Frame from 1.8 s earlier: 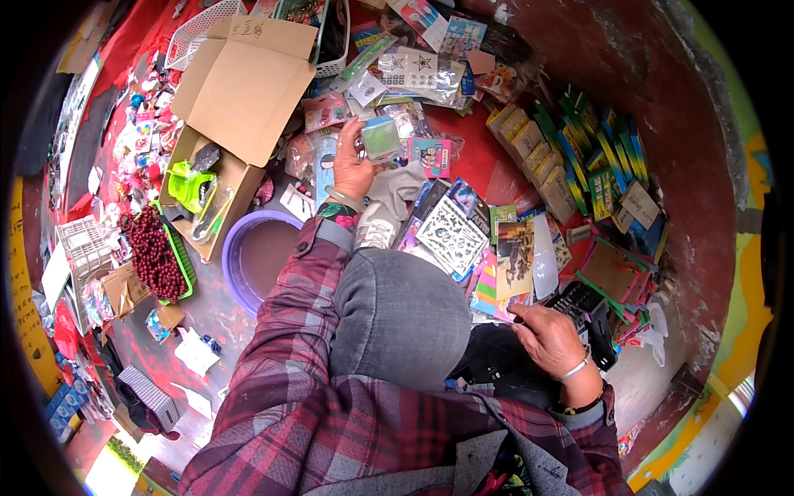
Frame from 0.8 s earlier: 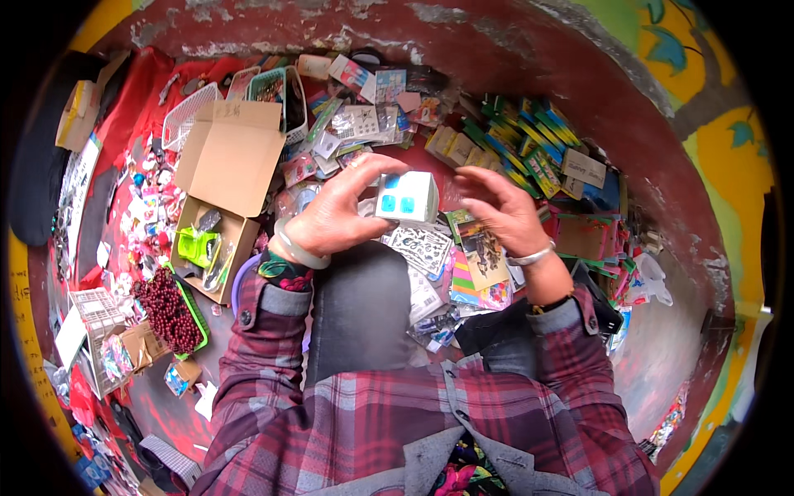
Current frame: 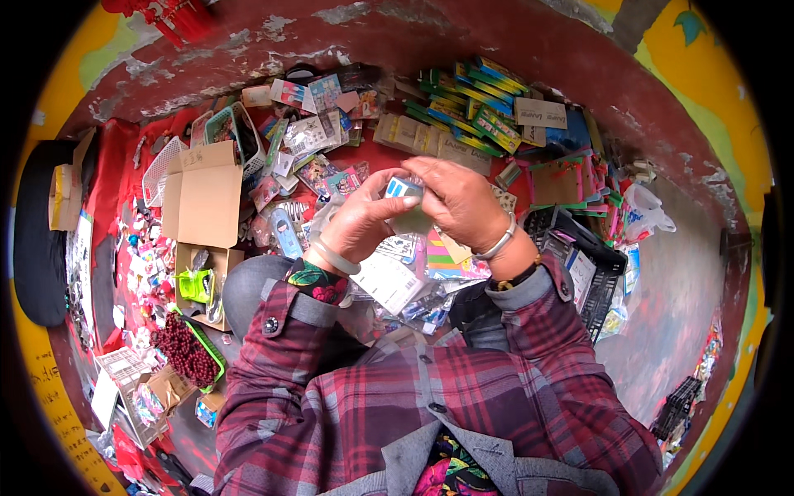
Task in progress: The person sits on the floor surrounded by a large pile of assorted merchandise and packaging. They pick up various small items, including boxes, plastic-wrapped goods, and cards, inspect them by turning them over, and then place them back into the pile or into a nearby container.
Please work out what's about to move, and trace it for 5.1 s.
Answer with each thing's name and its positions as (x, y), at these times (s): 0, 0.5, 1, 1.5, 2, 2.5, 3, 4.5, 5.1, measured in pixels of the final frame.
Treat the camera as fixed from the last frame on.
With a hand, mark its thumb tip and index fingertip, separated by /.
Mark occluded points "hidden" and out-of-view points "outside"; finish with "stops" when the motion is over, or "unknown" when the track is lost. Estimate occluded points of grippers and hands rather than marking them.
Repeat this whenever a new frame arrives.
small white and blue cube box with clear lid and green insert: (407, 202) (392, 185) (400, 195) (400, 197) (409, 191) (406, 181) (393, 188) (443, 181) (408, 158)
left hand: (409, 196)/(412, 171) (410, 219)/(385, 157) (407, 225)/(379, 152) (391, 216)/(394, 169) (409, 218)/(407, 168) (386, 185)/(395, 167) (359, 159)/(383, 170) (396, 215)/(410, 211) (323, 157)/(331, 149)
right hand: (427, 191)/(411, 160) (402, 201)/(405, 159) (421, 203)/(411, 164) (436, 184)/(429, 170) (441, 155)/(437, 163) (453, 143)/(447, 153) (433, 159)/(427, 162) (439, 190)/(454, 170) (419, 178)/(422, 134)

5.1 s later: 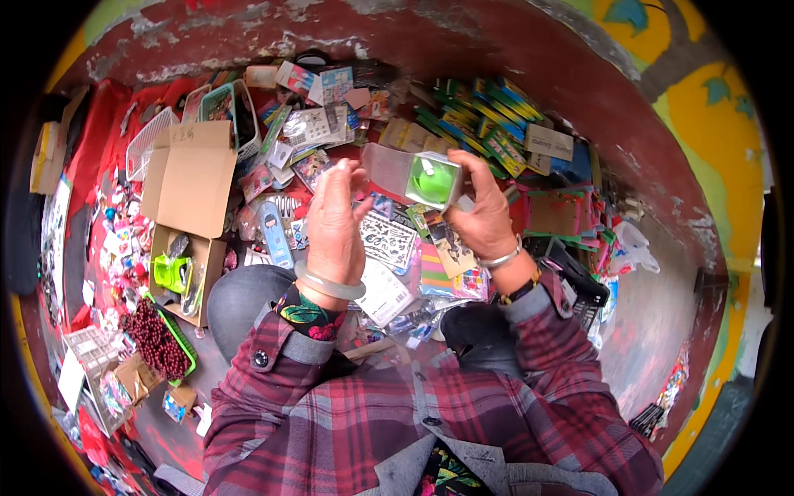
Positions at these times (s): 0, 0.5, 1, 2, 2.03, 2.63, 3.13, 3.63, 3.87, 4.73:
small white and blue cube box with clear lid and green insert: (433, 181) (448, 196) (442, 209) (434, 227) (434, 226) (424, 219) (436, 215) (444, 208) (438, 211) (446, 205)
left hand: (348, 170)/(354, 160) (421, 206)/(426, 193) (428, 214)/(418, 211) (412, 208)/(410, 210) (411, 209)/(408, 210) (409, 209)/(399, 215) (418, 208)/(411, 210) (419, 207)/(419, 205) (417, 206)/(413, 204) (412, 197)/(416, 198)
right hand: (441, 204)/(454, 159) (440, 223)/(464, 177) (434, 233)/(451, 188) (444, 241)/(437, 193) (446, 241)/(437, 193) (435, 236)/(444, 225) (456, 217)/(462, 222) (469, 215)/(471, 213) (454, 220)/(457, 209) (460, 220)/(450, 175)

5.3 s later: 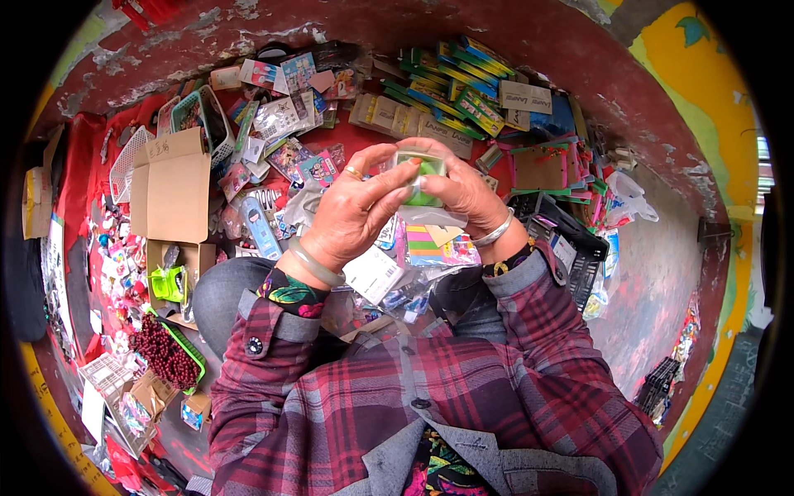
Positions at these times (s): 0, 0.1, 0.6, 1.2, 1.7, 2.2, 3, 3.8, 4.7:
small white and blue cube box with clear lid and green insert: (419, 180) (414, 181) (413, 178) (406, 177) (411, 182) (403, 186) (407, 179) (404, 183) (397, 181)
left hand: (403, 195)/(413, 167) (399, 193)/(410, 166) (401, 187)/(407, 157) (412, 208)/(393, 157) (396, 203)/(387, 164) (376, 187)/(374, 153) (378, 188)/(399, 172) (396, 193)/(382, 174) (391, 182)/(392, 154)
right hand: (432, 171)/(403, 148) (448, 160)/(401, 143) (458, 146)/(406, 138) (417, 178)/(415, 138) (410, 195)/(414, 155) (410, 199)/(404, 147) (423, 175)/(408, 142) (417, 198)/(401, 147) (408, 201)/(397, 147)

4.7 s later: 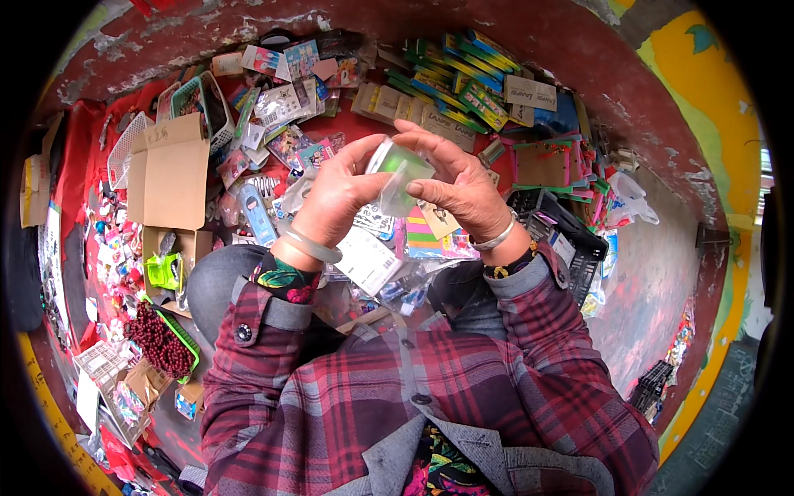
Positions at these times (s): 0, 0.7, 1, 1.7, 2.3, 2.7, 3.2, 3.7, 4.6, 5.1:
small white and blue cube box with clear lid and green insert: (399, 170) (409, 169) (405, 163) (411, 163) (416, 162) (411, 153) (399, 155) (406, 147) (408, 153) (410, 152)
left hand: (394, 171)/(395, 143) (386, 166)/(394, 138) (412, 189)/(407, 136) (409, 177)/(401, 137) (425, 194)/(414, 135) (415, 178)/(395, 124) (396, 161)/(386, 120) (394, 160)/(394, 118) (392, 162)/(397, 123) (392, 165)/(405, 134)
right hand: (411, 191)/(400, 136) (429, 168)/(416, 135) (428, 167)/(422, 144) (420, 157)/(414, 138) (429, 146)/(416, 122) (473, 141)/(447, 134) (458, 170)/(432, 150) (443, 157)/(427, 143) (434, 160)/(427, 141) (440, 157)/(436, 137)

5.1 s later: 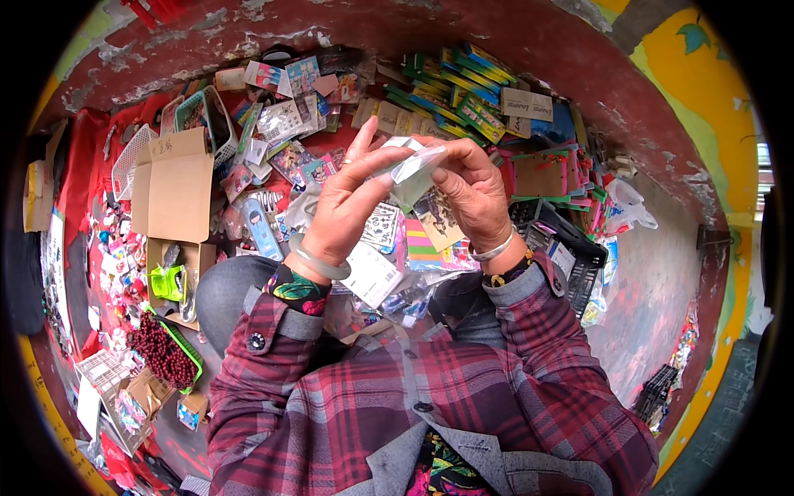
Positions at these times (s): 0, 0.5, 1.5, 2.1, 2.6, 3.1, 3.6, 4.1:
small white and blue cube box with clear lid and green insert: (408, 167) (404, 166) (409, 175) (414, 177) (411, 174) (421, 179) (284, 195) (247, 237)
left hand: (391, 181)/(403, 150) (399, 181)/(385, 126) (418, 197)/(398, 136) (420, 195)/(410, 147) (413, 192)/(422, 160) (421, 190)/(407, 143) (283, 217)/(276, 169) (240, 239)/(243, 235)
right hand: (436, 172)/(433, 153) (441, 166)/(436, 160) (438, 162)/(443, 165) (444, 156)/(448, 162) (436, 156)/(446, 152) (436, 146)/(416, 136) (346, 200)/(348, 134) (410, 226)/(401, 227)

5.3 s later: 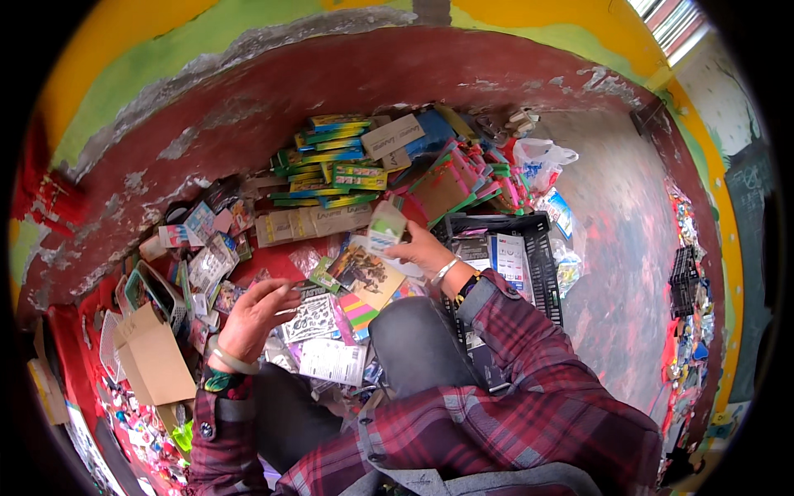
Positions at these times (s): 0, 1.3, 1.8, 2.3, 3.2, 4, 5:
long light-blue package with cartoon girl: (233, 366) (233, 366) (233, 366) (234, 361) (232, 353) (222, 358) (208, 346)
left hand: (279, 289)/(290, 284) (167, 366)/(177, 358) (240, 379)/(241, 381) (259, 365)/(243, 376) (239, 365)/(233, 355) (217, 320)/(221, 319) (218, 364)/(215, 360)
right hand: (388, 249)/(390, 224) (300, 411)/(296, 411) (315, 362)/(311, 364) (319, 350)/(317, 350) (320, 351)/(316, 352) (332, 345)/(329, 347) (331, 347)/(326, 348)

